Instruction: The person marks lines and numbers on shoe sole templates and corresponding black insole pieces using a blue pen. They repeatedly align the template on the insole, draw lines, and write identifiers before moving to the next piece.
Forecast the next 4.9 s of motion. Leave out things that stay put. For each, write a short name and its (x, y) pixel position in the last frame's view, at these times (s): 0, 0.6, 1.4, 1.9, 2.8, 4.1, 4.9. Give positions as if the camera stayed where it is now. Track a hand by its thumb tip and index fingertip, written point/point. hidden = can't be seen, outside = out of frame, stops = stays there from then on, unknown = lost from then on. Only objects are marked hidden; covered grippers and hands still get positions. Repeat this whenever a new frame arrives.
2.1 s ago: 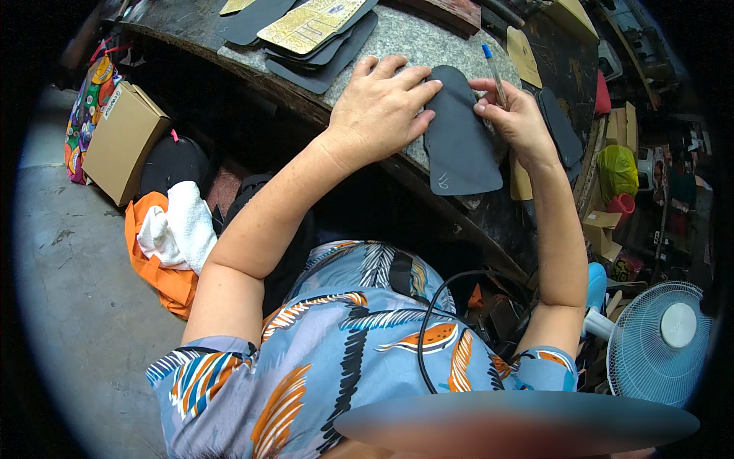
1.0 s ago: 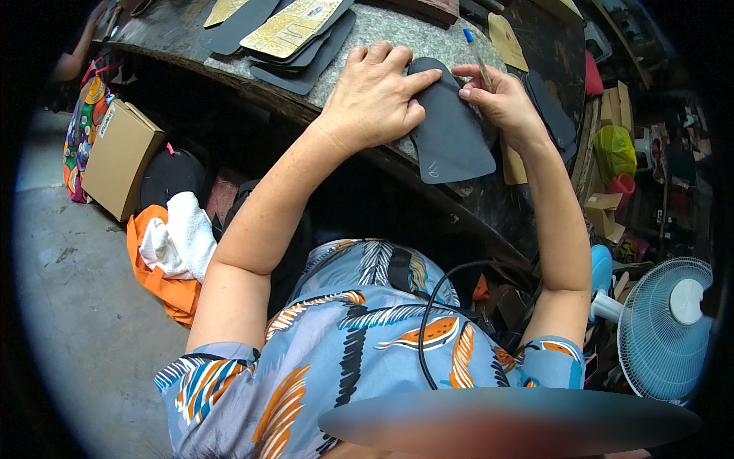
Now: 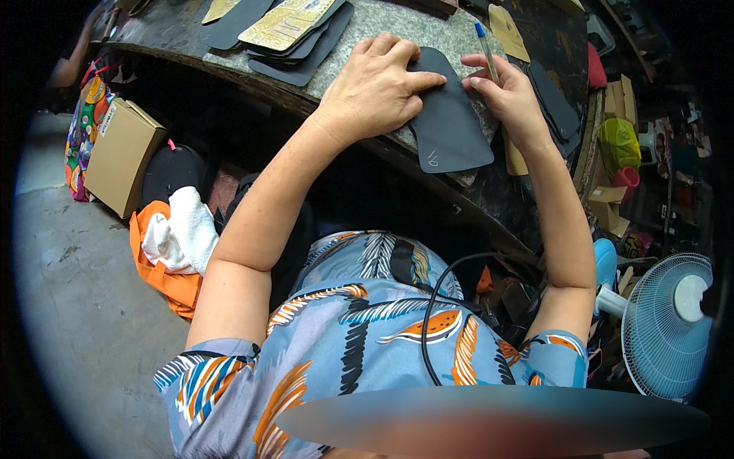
black insole piece: (447, 114) (446, 112) (442, 114) (432, 52) stops
blue-capped pen: (489, 55) (505, 123) (500, 137) (533, 110) (525, 60) (502, 64) (497, 68)
tan cardboard template with marked lines: (514, 153) (514, 153) (514, 153) (512, 118) (474, 77) (437, 109) (432, 116)
left hand: (415, 89)/(438, 76) (412, 84)/(426, 52) (409, 76)/(421, 51) (408, 75)/(414, 55) (407, 77)/(420, 55) (407, 88)/(413, 88) (407, 89)/(413, 86)
right hand: (472, 75)/(463, 58) (492, 141)/(488, 122) (487, 161)/(483, 137) (513, 130)/(534, 111) (502, 79)/(502, 65) (477, 84)/(477, 64) (477, 88)/(471, 72)

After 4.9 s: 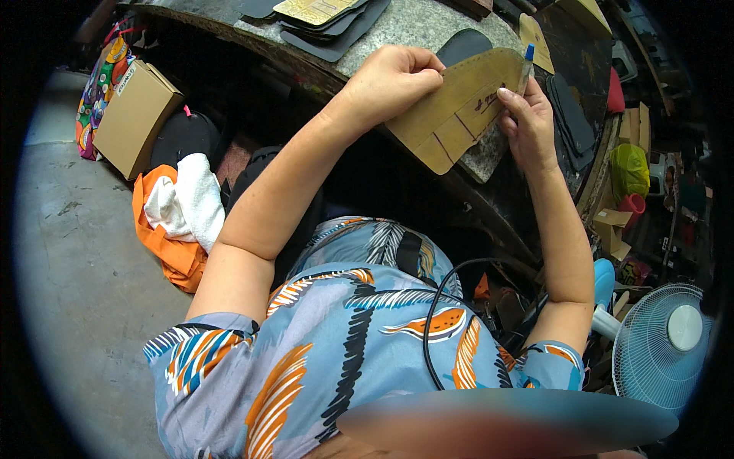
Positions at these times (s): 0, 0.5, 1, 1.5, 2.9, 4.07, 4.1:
blue-capped pen: (524, 73) (524, 73) (521, 73) (514, 74) (494, 76) stops
tan cardboard template with marked lines: (455, 110) (452, 114) (447, 122) (442, 128) (438, 141) (452, 143) (452, 142)
left hand: (435, 80)/(440, 79) (435, 84)/(440, 88) (439, 82)/(443, 88) (443, 83)/(447, 87) (444, 84)/(447, 90) (450, 74)/(446, 81) (450, 73)/(446, 80)
right hand: (503, 89)/(498, 73) (504, 89)/(496, 74) (502, 90)/(492, 76) (495, 93)/(487, 86) (482, 94)/(475, 98) stops

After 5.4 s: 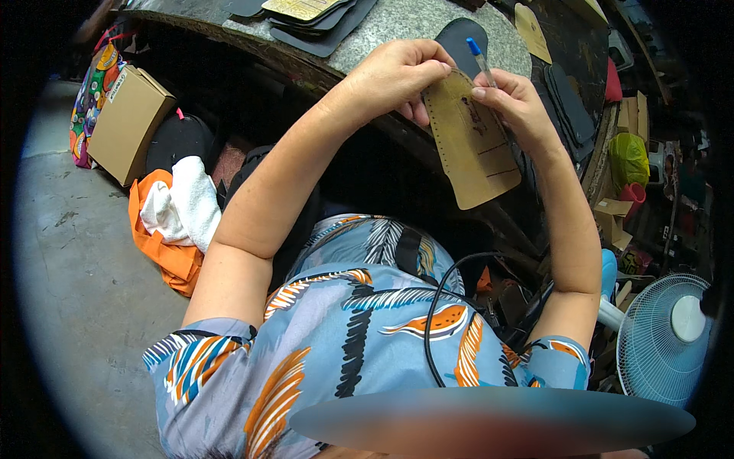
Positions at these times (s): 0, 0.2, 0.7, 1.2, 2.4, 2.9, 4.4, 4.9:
blue-capped pen: (484, 65) (486, 67) (490, 77) (504, 83) (525, 82) (519, 78) (503, 69) (492, 70)
tan cardboard template with marked lines: (471, 140) (472, 139) (477, 138) (479, 139) (474, 133) (469, 131) (448, 129) (439, 131)
left hand: (446, 65)/(449, 70) (446, 69)/(445, 74) (446, 73)/(451, 75) (445, 71)/(448, 79) (449, 81)/(444, 84) (451, 88)/(446, 91) (453, 89)/(441, 96) (445, 96)/(437, 98)
right hand: (473, 90)/(472, 96) (474, 92)/(471, 95) (480, 103)/(482, 108) (493, 108)/(490, 111) (517, 115)/(509, 104) (512, 107)/(502, 101) (494, 92)/(490, 97) (483, 103)/(479, 100)

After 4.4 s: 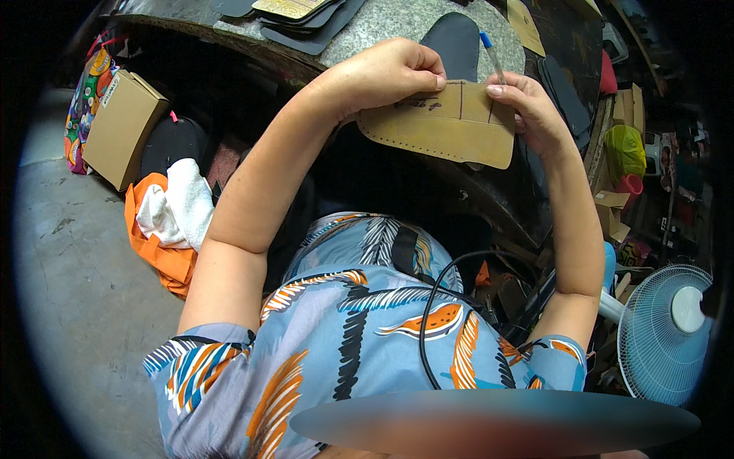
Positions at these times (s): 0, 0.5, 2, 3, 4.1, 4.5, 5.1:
black insole piece: (454, 52) (454, 52) (426, 112) (421, 121) (417, 132) (419, 133) (414, 148)
blue-capped pen: (495, 62) (485, 64) (497, 43) (501, 42) (495, 41) (491, 42) (481, 48)
tan cardboard template with marked lines: (442, 124) (434, 126) (515, 151) stops
left hand: (446, 84)/(433, 91) (437, 90)/(430, 93) (398, 91)/(409, 76) (403, 88)/(414, 89) (415, 89)/(417, 95) (423, 88)/(420, 93) (422, 89)/(422, 94)
right hand: (487, 86)/(484, 90) (476, 97)/(472, 93) (476, 70)/(477, 62) (475, 65)/(477, 56) (471, 66)/(471, 62) (467, 67)/(469, 64) (459, 73)/(460, 74)

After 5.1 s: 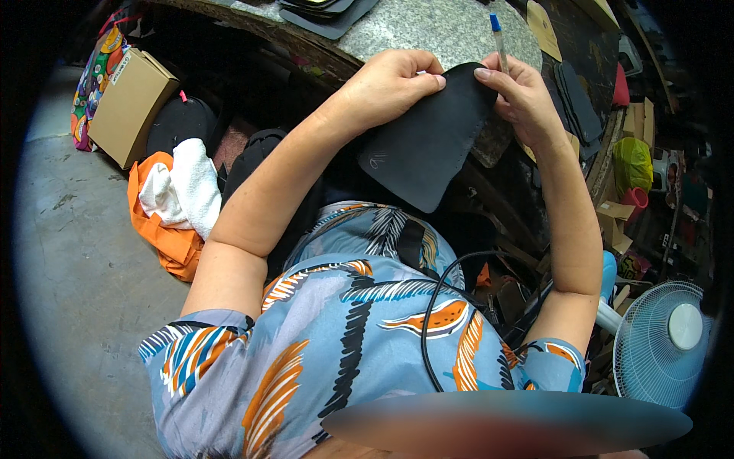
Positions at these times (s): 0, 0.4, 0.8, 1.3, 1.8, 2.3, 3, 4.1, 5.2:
black insole piece: (429, 140) (427, 140) (426, 149) (429, 148) (437, 146) (450, 134) (474, 138) (471, 138) (473, 133)
blue-capped pen: (501, 47) (503, 47) (498, 49) (495, 48) (493, 53) (489, 58) (490, 52) (488, 53) (486, 56)
left hand: (440, 83)/(439, 88) (442, 82)/(440, 90) (441, 82)/(443, 90) (450, 80)/(448, 86) (448, 78)/(444, 83) (436, 65)/(436, 74) (443, 63)/(441, 71) (429, 63)/(430, 72) (438, 66)/(435, 70)
right hand: (478, 70)/(478, 71) (479, 68)/(477, 73) (477, 70)/(473, 76) (473, 71)/(474, 79) (473, 77)/(472, 83) (468, 86)/(471, 82) (467, 78)/(470, 79) (467, 81)/(469, 81) (467, 88)/(467, 87)

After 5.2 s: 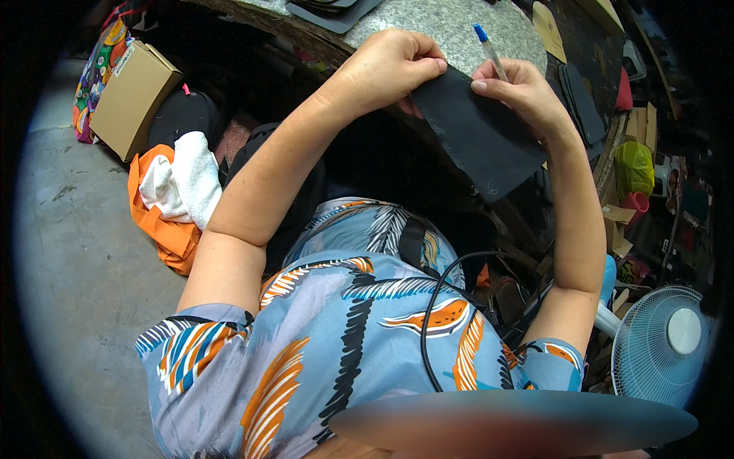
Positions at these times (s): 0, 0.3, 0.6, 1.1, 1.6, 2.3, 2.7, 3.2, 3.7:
black insole piece: (477, 131) (470, 120) (469, 123) (464, 117) stops
blue-capped pen: (492, 55) (493, 63) (490, 64) (507, 66) (509, 63) (517, 55) stops
left hand: (445, 63)/(440, 67) (428, 58)/(428, 68) (434, 63)/(433, 70) (429, 63)/(427, 67) (430, 68)/(427, 72) (427, 66)/(429, 73) stops
right hand: (473, 86)/(472, 86) (481, 96)/(478, 92) (479, 99)/(476, 94) (493, 104)/(486, 89) (497, 97)/(488, 84) (500, 91)/(491, 82) stops

